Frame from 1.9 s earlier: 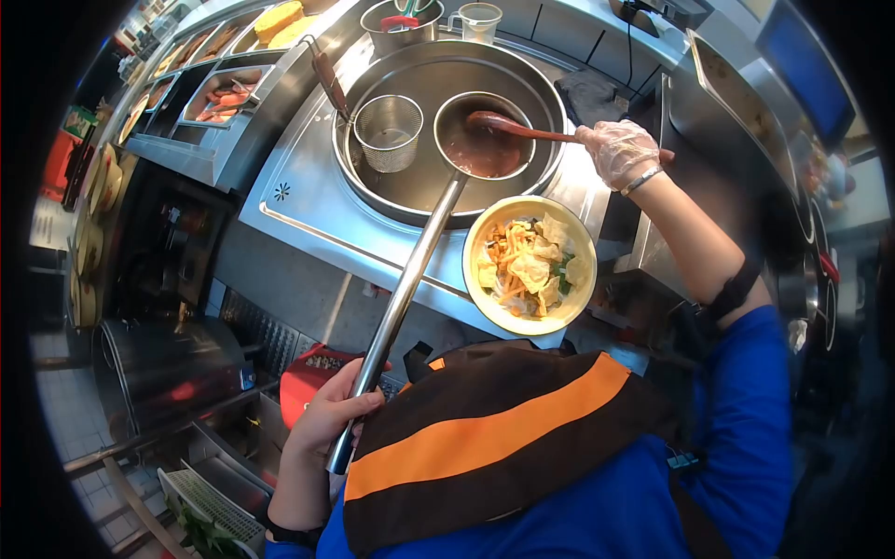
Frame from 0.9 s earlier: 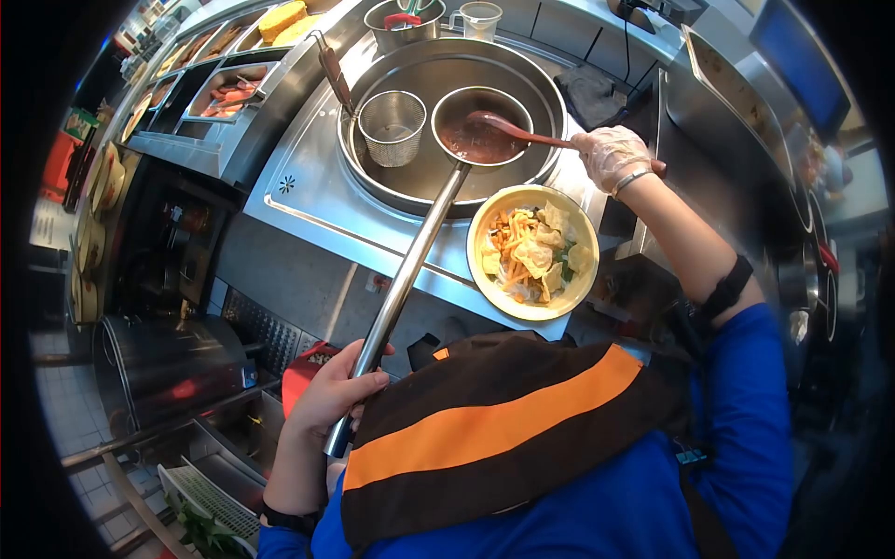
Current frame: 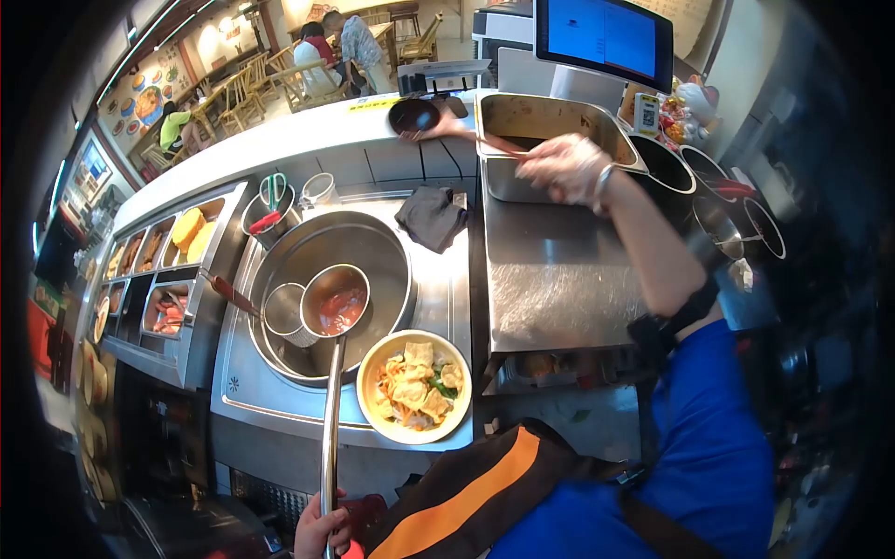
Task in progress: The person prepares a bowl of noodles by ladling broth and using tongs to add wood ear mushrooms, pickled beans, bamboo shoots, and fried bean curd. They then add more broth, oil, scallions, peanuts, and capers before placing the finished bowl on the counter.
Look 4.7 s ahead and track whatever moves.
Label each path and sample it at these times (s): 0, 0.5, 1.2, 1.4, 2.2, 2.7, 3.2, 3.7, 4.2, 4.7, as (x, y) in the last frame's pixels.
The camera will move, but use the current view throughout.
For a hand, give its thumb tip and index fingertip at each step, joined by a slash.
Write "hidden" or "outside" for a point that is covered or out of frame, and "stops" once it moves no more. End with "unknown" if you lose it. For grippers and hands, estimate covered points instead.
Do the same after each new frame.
large long-handled steel ladle: (334, 384) (358, 366) (323, 401) (322, 420) (337, 447) (336, 448) (338, 445) (341, 443) (325, 428) (319, 353)
reddish wooden ladle: (473, 136) (547, 124) (529, 172) (550, 195) hidden hidden hidden hidden hidden hidden
left hand: (342, 514)/(342, 495) (410, 515)/(394, 493) (375, 549)/(361, 520) outside/(354, 535) outside outside outside outside outside/(331, 553) (317, 395)/(312, 395)
right hand: (525, 173)/(523, 169) (570, 139)/(578, 145) (560, 184)/(544, 174) (411, 443)/(400, 440) (344, 506)/(340, 513) (344, 509)/(336, 512) (346, 510)/(338, 514) (344, 513)/(338, 518) (376, 506)/(366, 503) (448, 472)/(426, 462)

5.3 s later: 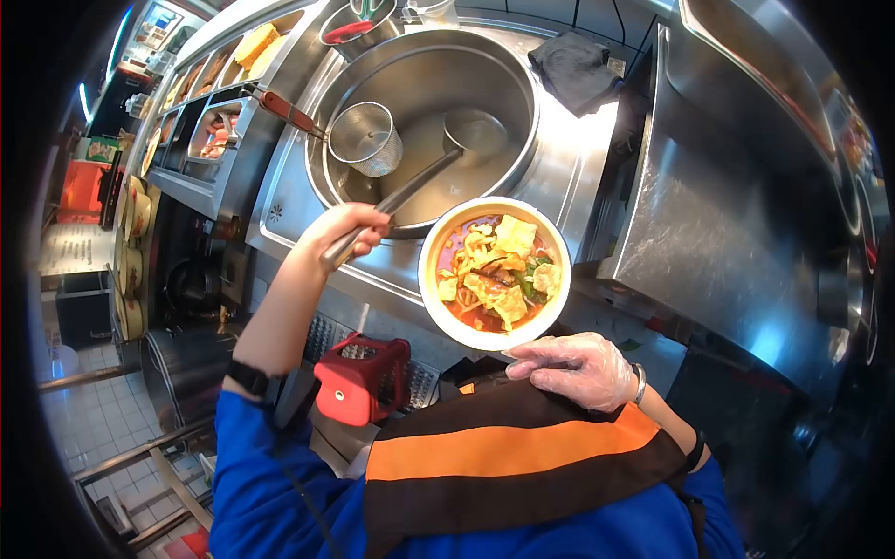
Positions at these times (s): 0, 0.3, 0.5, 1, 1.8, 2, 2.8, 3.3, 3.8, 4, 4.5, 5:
large long-handled steel ladle: (417, 182) (385, 234) (368, 264) (358, 313) (366, 327) (365, 324) (356, 248) (411, 174) (389, 174) stops
yellow bowl of noodles: (494, 273) (494, 273) (494, 273) (494, 273) (494, 273) (494, 273) (494, 273) (494, 273) (494, 273) (495, 274) (492, 278) (593, 300)
left hand: (384, 218)/(378, 222) (331, 345)/(351, 314) (323, 429)/(336, 382) (332, 500)/(328, 451) (340, 504)/(330, 456) (341, 503)/(330, 457) (288, 380)/(319, 338) (382, 188)/(389, 198) (384, 222)/(380, 219) (414, 264)/(424, 256) (418, 272)/(430, 244) (490, 279)/(507, 228)
right hand: (536, 376)/(516, 351) (477, 362)/(460, 352) (399, 325)/(393, 326) (340, 381)/(336, 385) (345, 408)/(342, 408) (344, 409)/(342, 412) (463, 429)/(451, 415) (585, 365)/(574, 352) (575, 295)/(567, 285) (573, 291)/(569, 277) (571, 296)/(570, 278) (691, 333)/(681, 311)

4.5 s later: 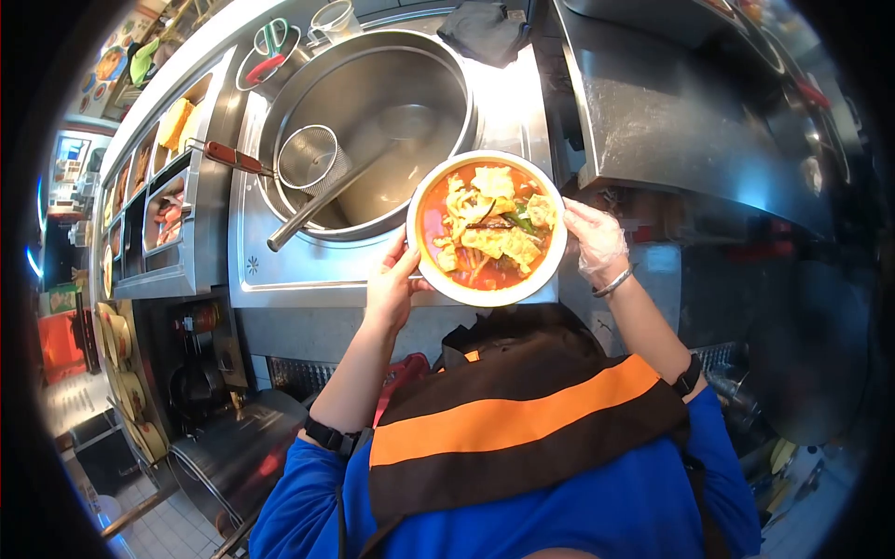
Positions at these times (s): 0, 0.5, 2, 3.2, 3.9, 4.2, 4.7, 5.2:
yellow bowl of noodles: (487, 228) (595, 185) (719, 105) stops
red-handled metal tongs: hidden hidden (813, 81) (775, 67) (798, 62) (781, 93) (755, 42) (726, 32)
pinch of chopped cilantro: hidden hidden hidden hidden (774, 38) (731, 76) (729, 98) (729, 98)
left hand: (418, 245)/(417, 219) (502, 184)/(493, 147) (670, 75)/(653, 66) (657, 81)/(645, 71) (653, 82)/(644, 71) (659, 80)/(651, 70) (655, 81)/(646, 71) (655, 83)/(643, 74)
right hand: (564, 213)/(556, 201) (683, 183)/(666, 171) (816, 89)/(809, 81) (777, 80)/(780, 81) (819, 87)/(811, 75) (803, 112)/(791, 91) (781, 62)/(774, 46) (747, 46)/(742, 44)

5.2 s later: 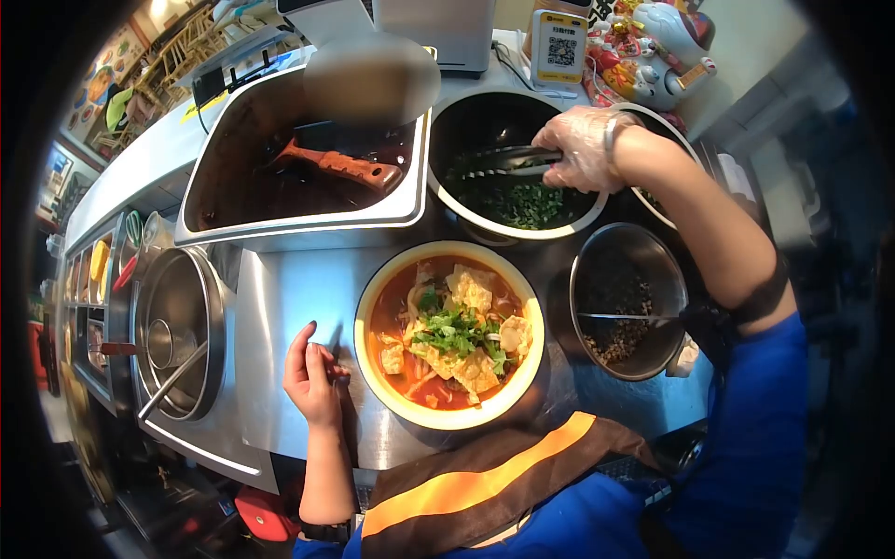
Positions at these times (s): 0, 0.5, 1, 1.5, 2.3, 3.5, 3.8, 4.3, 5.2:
red-handled metal tongs: (515, 162) (576, 180) (533, 153) (515, 159) (676, 200) (697, 211) stops
short metal spoon: hidden hidden hidden hidden hidden (730, 265) (725, 273) (746, 279) (496, 320)
spoonful of peanuts: hidden hidden hidden hidden hidden hidden hidden (741, 266) (455, 330)
right hand: (565, 176)/(563, 168) (621, 176)/(614, 159) (550, 182)/(595, 174) (549, 185)/(561, 172) (728, 280)/(706, 236) (748, 293)/(749, 291) (741, 293)/(742, 289) (770, 299)/(765, 301) (554, 370)/(548, 359)

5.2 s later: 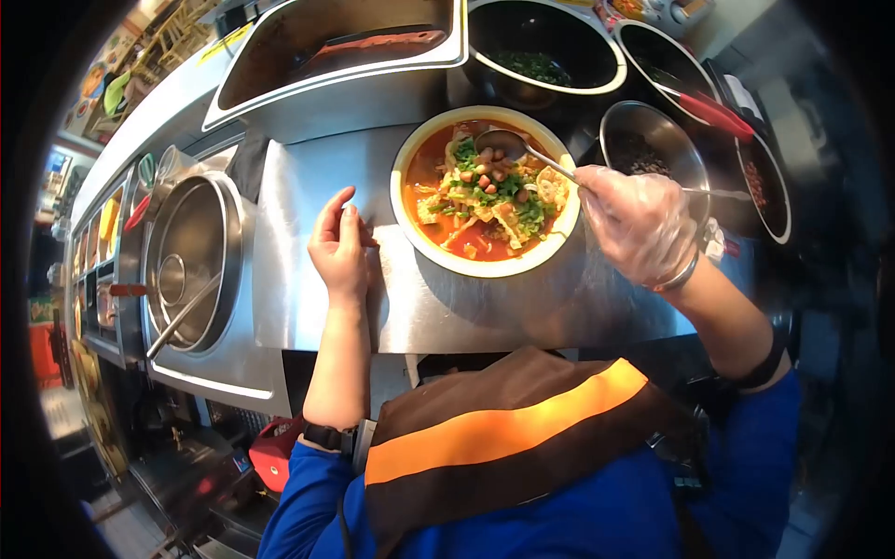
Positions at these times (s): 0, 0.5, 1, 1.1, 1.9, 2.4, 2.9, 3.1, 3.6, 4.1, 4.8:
short metal spoon: (536, 154) (761, 195) hidden hidden hidden hidden hidden hidden hidden hidden hidden
long thin metal spoon: (706, 191) (706, 191) (693, 191) (702, 198) (700, 210) (683, 173) (573, 206) (575, 207) (689, 196) (696, 220) (708, 194)
right hand: (597, 191)/(591, 177) (779, 214)/(775, 207) (752, 190)/(726, 190) (752, 203)/(734, 207) (773, 203)/(755, 214) (777, 258)/(757, 247) (634, 322)/(637, 305) (631, 328)/(637, 310) (736, 267)/(734, 257) (738, 233)/(727, 235) (773, 238)/(753, 230)

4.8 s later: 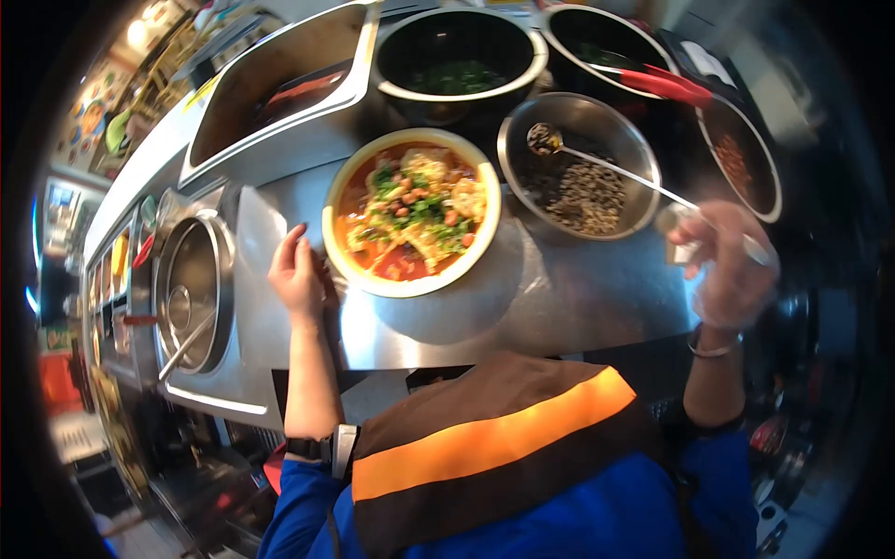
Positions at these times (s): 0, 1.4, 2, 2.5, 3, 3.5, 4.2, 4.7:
yellow bowl of noodles: (411, 212) (424, 206) (397, 221) (304, 265) (184, 277) (154, 212) (164, 136) (153, 141)
long thin metal spoon: (629, 175) (619, 216) (619, 216) (619, 216) (619, 216) hidden hidden hidden
left hand: (305, 240)/(305, 227) (343, 199)/(353, 186) (308, 223)/(322, 201) (241, 273)/(249, 246) (156, 284)/(163, 264) (131, 217)/(140, 214) (140, 141)/(157, 139) (105, 202)/(119, 199)
right hand: (724, 213)/(697, 208) (599, 241)/(588, 253) (477, 221)/(467, 198) (355, 267)/(355, 238) (209, 254)/(214, 240) (175, 182)/(178, 174) (183, 111)/(186, 107) (169, 122)/(170, 119)

